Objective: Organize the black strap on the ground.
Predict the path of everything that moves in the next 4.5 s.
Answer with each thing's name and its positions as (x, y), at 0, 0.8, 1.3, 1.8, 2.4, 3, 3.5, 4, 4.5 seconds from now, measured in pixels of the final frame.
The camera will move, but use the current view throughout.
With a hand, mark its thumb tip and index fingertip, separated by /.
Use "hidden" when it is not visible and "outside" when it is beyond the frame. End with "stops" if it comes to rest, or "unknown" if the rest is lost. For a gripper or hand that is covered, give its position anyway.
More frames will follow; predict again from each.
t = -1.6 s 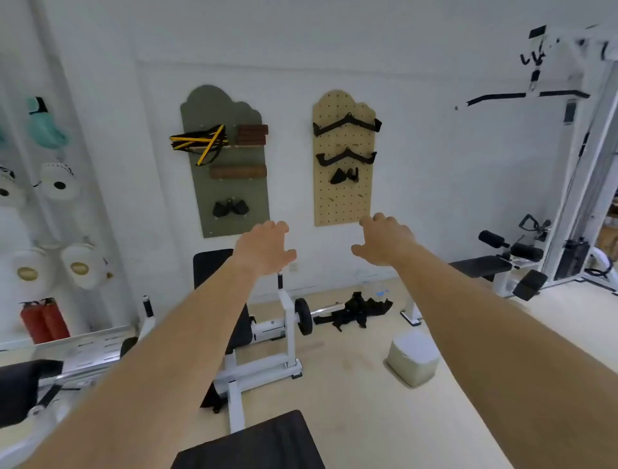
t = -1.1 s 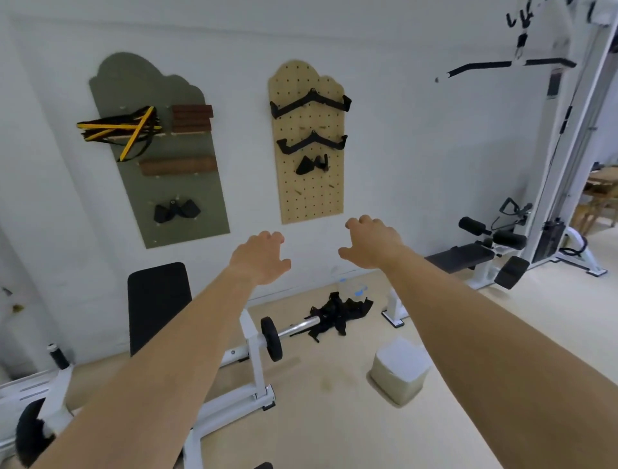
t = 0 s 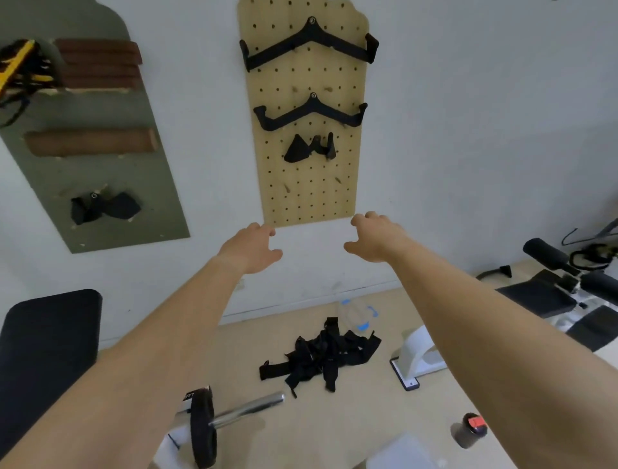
left hand: (280, 250)/(271, 230) (280, 230)/(273, 224) (277, 246)/(271, 244) (297, 264)/(290, 264) (327, 324)/(321, 323) (328, 350)/(322, 348) (329, 368)/(323, 366) (316, 365)/(310, 364) (312, 358)/(310, 359)
right hand: (347, 243)/(358, 225) (314, 223)/(318, 216) (296, 238)/(297, 233) (306, 251)/(304, 247) (333, 316)/(333, 313) (337, 345)/(335, 340) (337, 356)/(336, 351) (325, 359)/(322, 356) (323, 362)/(321, 356)

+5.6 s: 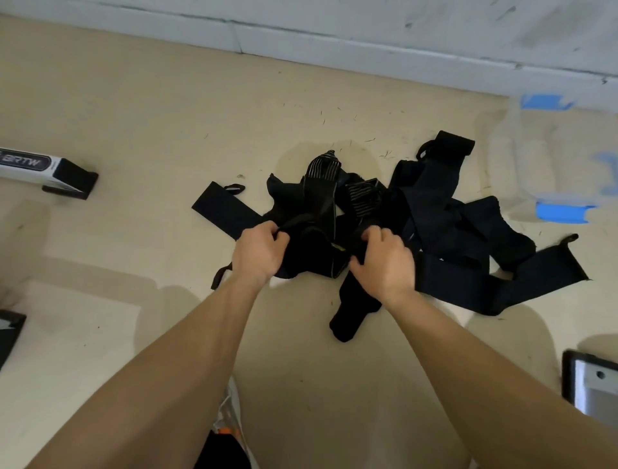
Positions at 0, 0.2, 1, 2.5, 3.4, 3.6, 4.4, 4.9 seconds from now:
black wrist strap with yellow logo: (304, 247) (317, 238) (330, 223) (349, 158) (420, 153) (416, 148) (359, 193) (266, 189)
black wrist wrap with white logo: hidden hidden hidden hidden hidden hidden (441, 226) (516, 348)
left hand: (281, 232)/(279, 245) (299, 230)/(298, 244) (304, 232)/(289, 225) outside (390, 127)/(376, 73) outside/(395, 84) (380, 45)/(365, 38) (269, 75)/(261, 70)
right hand: (352, 256)/(365, 239) (314, 257)/(331, 244) (370, 210)/(359, 204) (376, 237)/(358, 144) (493, 39)/(447, 55) (486, 13)/(431, 39) (450, 159)/(459, 155) (489, 329)/(499, 318)

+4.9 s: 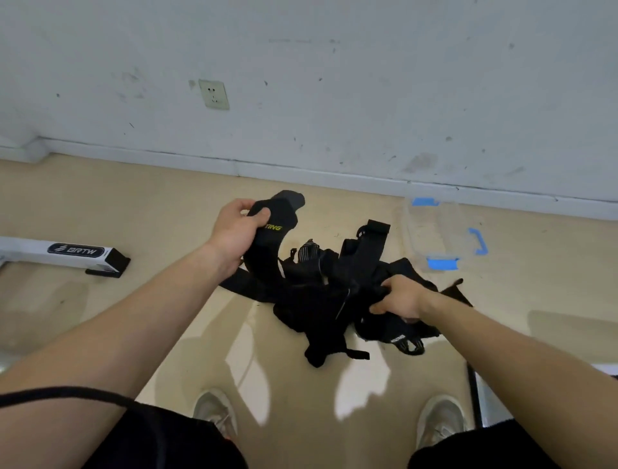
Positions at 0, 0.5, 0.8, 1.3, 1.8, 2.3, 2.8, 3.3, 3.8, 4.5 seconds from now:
black wrist strap with yellow logo: (266, 250) (294, 294) (287, 312) (312, 324) (326, 327) (334, 331) (293, 317) (308, 322) (314, 315) (307, 311)
black wrist strap with yellow logo: hidden hidden hidden hidden hidden (365, 311) (346, 326) (349, 291) (346, 282) (339, 286)
black wrist wrap with white logo: (391, 324) (347, 383) (354, 363) stops
long plain black strap: (400, 313) (400, 313) (400, 313) (400, 313) (391, 311) (373, 289) (362, 281) (375, 313) (373, 307) (390, 313)
left hand: (267, 211)/(264, 208) (294, 265)/(287, 264) (288, 287)/(281, 285) (313, 307)/(311, 307) (326, 309)/(320, 302) (340, 292)/(351, 318) (344, 310)/(341, 311) (312, 297)/(319, 308) (324, 290)/(327, 299) (311, 274)/(315, 284)
right hand: (374, 313)/(379, 308) (363, 356)/(357, 346) (370, 345)/(372, 337) (387, 328)/(387, 314) (398, 318)/(395, 313) (369, 298)/(368, 294) (377, 325)/(363, 319) (370, 285)/(368, 283) (364, 278)/(357, 276) (384, 296)/(384, 297)

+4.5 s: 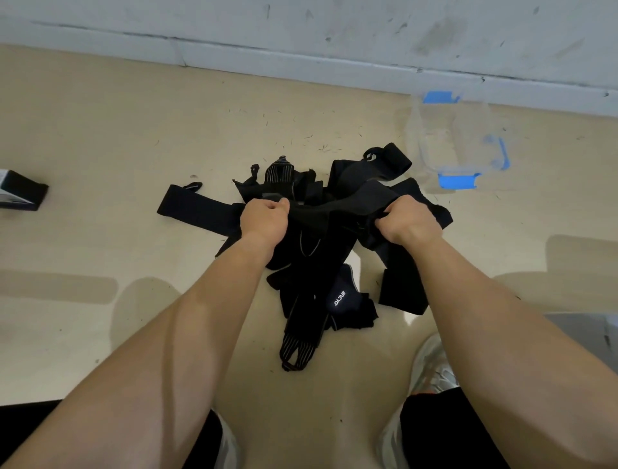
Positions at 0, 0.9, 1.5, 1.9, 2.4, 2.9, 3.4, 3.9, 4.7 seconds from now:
black wrist strap with yellow logo: (282, 248) (265, 252) (290, 245) (273, 130) (201, 152) (253, 134) (260, 66) (272, 109) (247, 124)
black wrist strap with yellow logo: (323, 213) (292, 227) (352, 219) (337, 211) (326, 101) (367, 112) (342, 66) (330, 96) (266, 125)
long plain black strap: (391, 247) (366, 246) (378, 278) hidden hidden hidden hidden hidden hidden
left hand: (284, 198)/(292, 212) (271, 209)/(275, 222) (324, 191)/(316, 188) (359, 49)/(348, 52) outside/(305, 9) (236, 12)/outside outside outside outside
right hand: (384, 224)/(383, 225) (366, 231)/(363, 234) (374, 186)/(352, 166) (348, 104)/(319, 99) outside (403, 15)/outside outside/(333, 7) (341, 7)/(317, 47) (306, 180)/(304, 207)

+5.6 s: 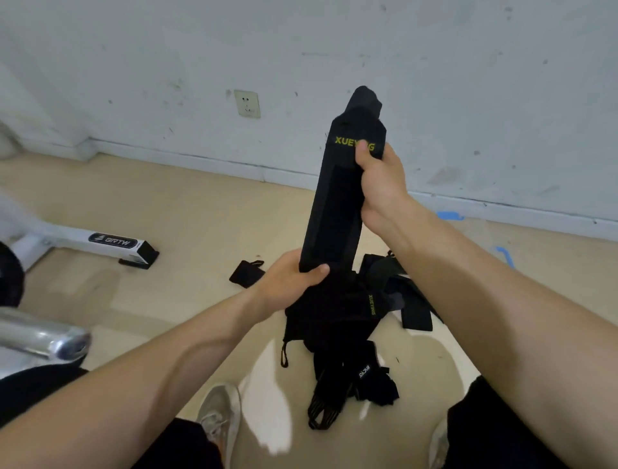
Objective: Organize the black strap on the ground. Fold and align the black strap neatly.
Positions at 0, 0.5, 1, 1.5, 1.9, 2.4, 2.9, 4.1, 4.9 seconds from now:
black wrist strap with yellow logo: (331, 218) (270, 294) (219, 300) (200, 314) (195, 315) (181, 307) (202, 301) stops
black wrist strap with yellow logo: (336, 215) (274, 294) (221, 298) (199, 312) (197, 312) (182, 305) (203, 299) stops
black wrist strap with yellow logo: (350, 305) (350, 305) (350, 305) (350, 305) (350, 305) (350, 305) (350, 305) (351, 256) (308, 345)
left hand: (327, 260)/(335, 258) (280, 357)/(289, 340) (238, 343)/(244, 347) (205, 374)/(195, 356) (195, 361)/(197, 354) (201, 338)/(189, 334) (315, 320)/(316, 318) (352, 223)/(357, 228) (303, 304)/(303, 307)
right hand: (356, 145)/(348, 142) (286, 253)/(286, 229) (228, 263)/(235, 247) (221, 358)/(221, 345) (200, 356)/(202, 346) (228, 347)/(230, 343) (338, 316)/(338, 313) (375, 225)/(353, 238) (376, 349)/(372, 353)

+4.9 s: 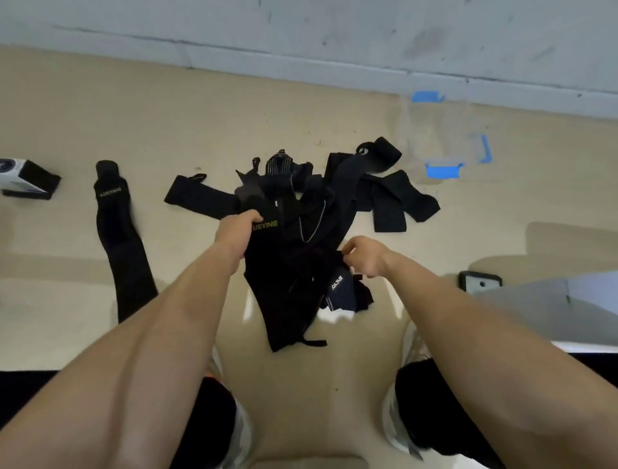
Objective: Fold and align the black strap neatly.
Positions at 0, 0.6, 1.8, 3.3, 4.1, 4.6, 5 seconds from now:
black wrist strap with yellow logo: (272, 266) (287, 241) (285, 163) (275, 163) (321, 228) (312, 234) (316, 240)
long plain black strap: (346, 198) (348, 186) (341, 159) (352, 193) (364, 154) stops
plain black strap: (398, 196) (398, 196) hidden hidden (399, 202) (374, 210) (375, 196)
left hand: (260, 218)/(261, 222) (295, 185)/(298, 192) (290, 104)/(288, 114) (278, 110)/(286, 109) (329, 204)/(333, 202) (317, 207)/(317, 183) (337, 208)/(353, 205)
right hand: (352, 259)/(347, 264) (345, 176)/(356, 180) (330, 156)/(323, 152) (355, 167)/(370, 182) (386, 223)/(400, 215) (382, 216)/(383, 214) (390, 196)/(390, 194)

